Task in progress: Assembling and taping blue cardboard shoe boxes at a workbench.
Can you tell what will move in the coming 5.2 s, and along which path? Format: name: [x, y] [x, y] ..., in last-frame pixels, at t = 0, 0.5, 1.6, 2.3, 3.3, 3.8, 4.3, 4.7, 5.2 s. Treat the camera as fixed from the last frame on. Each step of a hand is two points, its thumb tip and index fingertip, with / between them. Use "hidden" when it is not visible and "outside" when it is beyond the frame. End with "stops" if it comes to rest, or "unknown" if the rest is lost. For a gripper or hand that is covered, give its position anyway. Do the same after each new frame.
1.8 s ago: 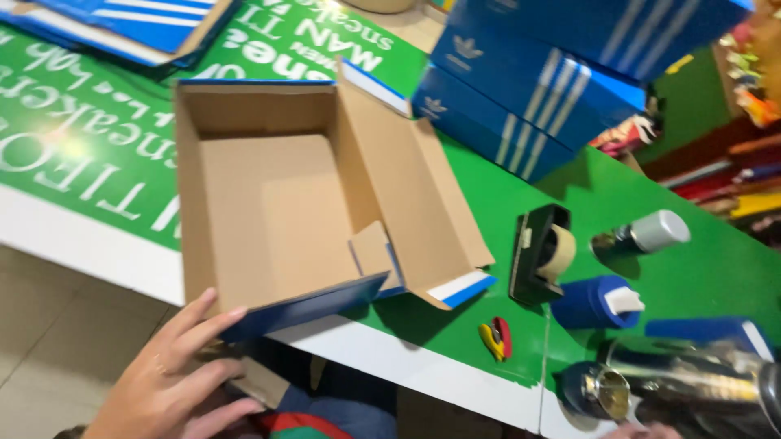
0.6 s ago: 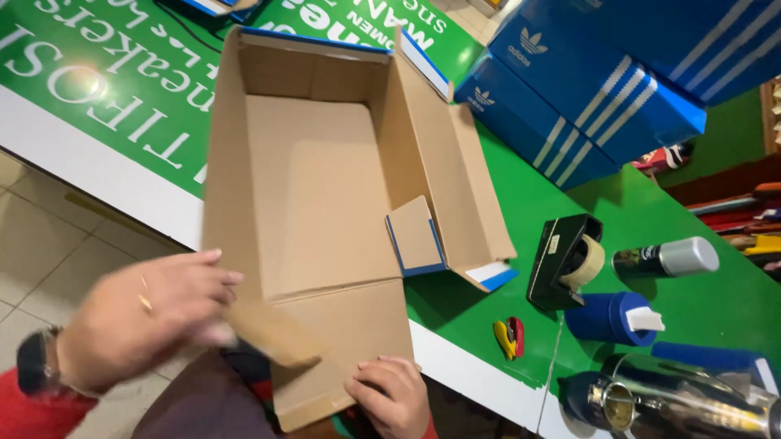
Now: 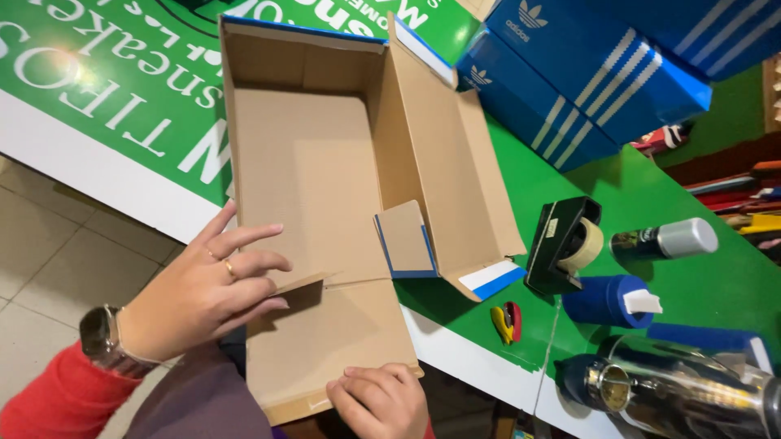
blue cardboard shoe box with hinged lid: [342, 201] [341, 196] [343, 194] [344, 186] [340, 182] [338, 184] [333, 181] [332, 176] [347, 189]
left hand: [278, 308]/[263, 299] [292, 327]/[268, 314] [284, 330]/[339, 311] [291, 329]/[336, 301] [302, 343]/[322, 304] [310, 333]/[342, 294] [315, 322]/[324, 306] [311, 321]/[314, 308] [283, 326]/[260, 312]
right hand: [342, 395]/[334, 384] [359, 366]/[347, 342] [427, 271]/[431, 253] [385, 314]/[379, 308] [391, 306]/[369, 301] [378, 318]/[379, 298] [388, 324]/[383, 296] [345, 313]/[371, 303] [339, 317]/[371, 307]

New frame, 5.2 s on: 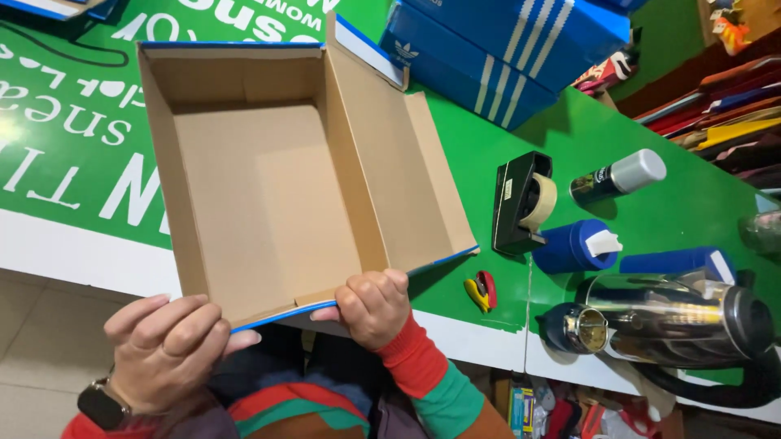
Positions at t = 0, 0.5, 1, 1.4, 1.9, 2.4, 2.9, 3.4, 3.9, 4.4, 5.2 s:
blue cardboard shoe box with hinged lid: [287, 183] [304, 192] [286, 183] [280, 181] [281, 182] [284, 181] stops
small red and yellow stapler: [481, 291] [481, 291] [481, 291] [483, 299] [429, 283] [365, 293] [366, 298] [366, 294] [357, 295] stops
left hand: [255, 333]/[228, 326] [278, 321]/[290, 299] [295, 315]/[295, 298] [299, 315]/[296, 300] [304, 313]/[298, 300] stops
right hand: [310, 311]/[340, 293] [315, 312]/[333, 298] [481, 284]/[504, 269] [462, 294]/[498, 289] [432, 281]/[462, 263] [365, 321]/[364, 267] [382, 294]/[369, 271] [382, 293]/[380, 284] [380, 300]/[371, 281] [358, 330]/[362, 272] [358, 313]/[375, 284]

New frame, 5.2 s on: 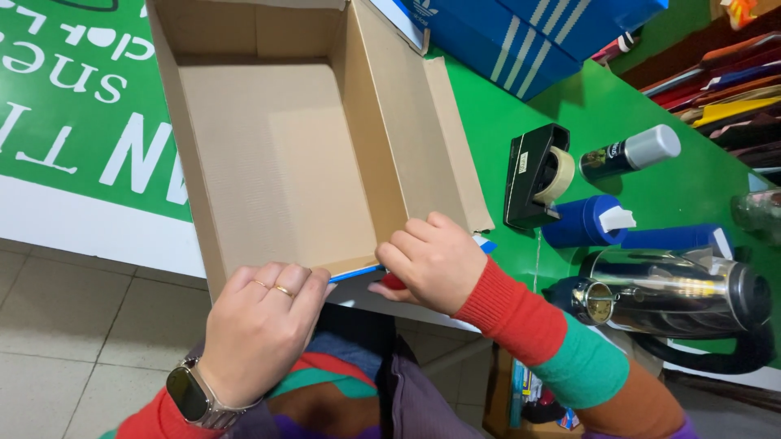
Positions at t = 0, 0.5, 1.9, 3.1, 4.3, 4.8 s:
small red and yellow stapler: [390, 276] [390, 275] [291, 319] hidden [341, 265] [342, 272]
left hand: [326, 290]/[321, 275] [327, 290]/[323, 275] [244, 319]/[246, 301] [232, 320]/[238, 305] [312, 289]/[310, 274] [313, 291]/[310, 278]
right hand: [377, 289]/[397, 261] [377, 288]/[397, 261] [285, 327]/[302, 296] [255, 312]/[264, 298] [336, 258]/[329, 235] [343, 294]/[337, 254]

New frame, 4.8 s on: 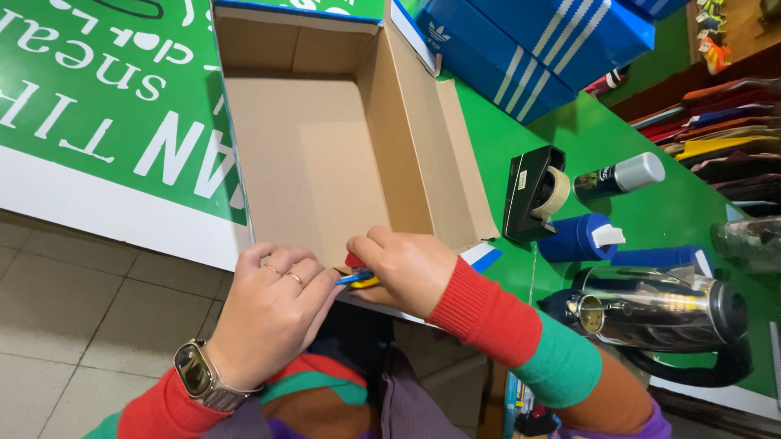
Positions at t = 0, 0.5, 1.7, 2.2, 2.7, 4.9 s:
blue cardboard shoe box with hinged lid: [338, 149] [343, 148] [309, 167] [307, 197] [334, 186] [327, 197]
small red and yellow stapler: [359, 272] [359, 280] [484, 307] [494, 324] hidden hidden
left hand: [333, 288]/[331, 275] [336, 293]/[336, 279] [249, 325]/[246, 293] unknown
right hand: [358, 293]/[354, 255] [362, 296]/[366, 269] [462, 306]/[493, 285] [487, 302]/[458, 270] [481, 309]/[477, 284] [467, 288]/[512, 255]

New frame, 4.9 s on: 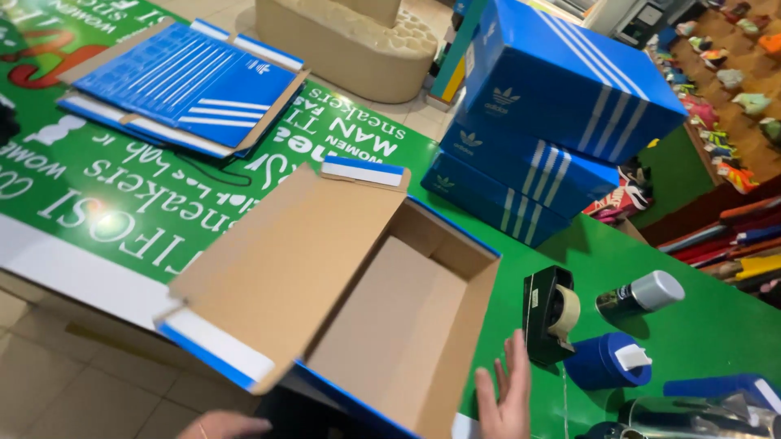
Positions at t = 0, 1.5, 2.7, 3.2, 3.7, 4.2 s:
blue cardboard shoe box with hinged lid: [354, 299] [405, 295] [405, 275] [403, 278] [399, 280] [395, 280]
left hand: [225, 428]/[243, 410] outside/[482, 288] outside/[552, 373] outside/[564, 396] outside/[564, 430] outside/[579, 425]
right hand: [483, 374]/[522, 339] outside/[452, 381] [480, 427]/[513, 398] [477, 435]/[509, 401] [478, 434]/[509, 405] [487, 423]/[505, 414]

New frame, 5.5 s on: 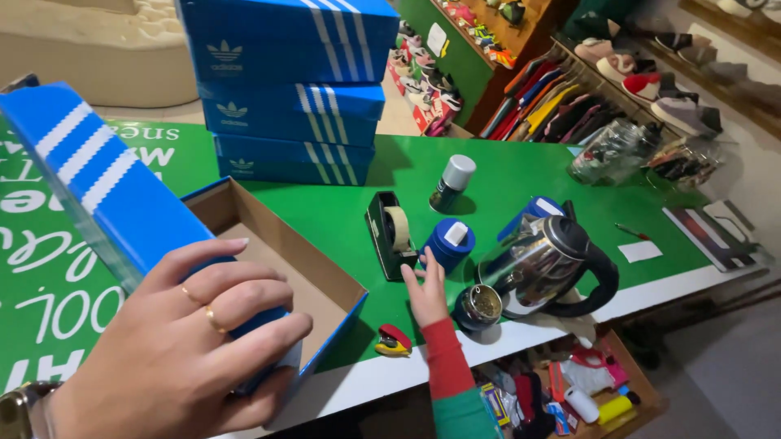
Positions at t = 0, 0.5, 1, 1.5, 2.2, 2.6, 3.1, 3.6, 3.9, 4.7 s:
blue cardboard shoe box with hinged lid: [195, 262] [204, 261] [203, 264] [204, 256] [199, 257] [184, 268] [176, 277] [186, 272] stops
strip of clear tape: hidden [399, 243] [408, 244] [403, 258] [398, 272] [385, 291] [311, 351] [303, 345] [300, 340] [294, 342]
left hand: [283, 370]/[301, 322] [287, 369]/[302, 320] [288, 373]/[303, 318] [287, 358]/[302, 311] [293, 356]/[309, 312] [288, 363]/[320, 311] [291, 369]/[320, 290] [287, 366]/[322, 287] [289, 360]/[325, 283] [275, 380]/[321, 287]
right hand: [405, 267]/[425, 248] [401, 248]/[405, 251] [417, 245]/[415, 249] [416, 264]/[411, 264] [402, 271]/[396, 274] [396, 295]/[391, 287] [337, 346]/[351, 284] [320, 337]/[342, 275] [315, 336]/[339, 268] [307, 332]/[326, 262]

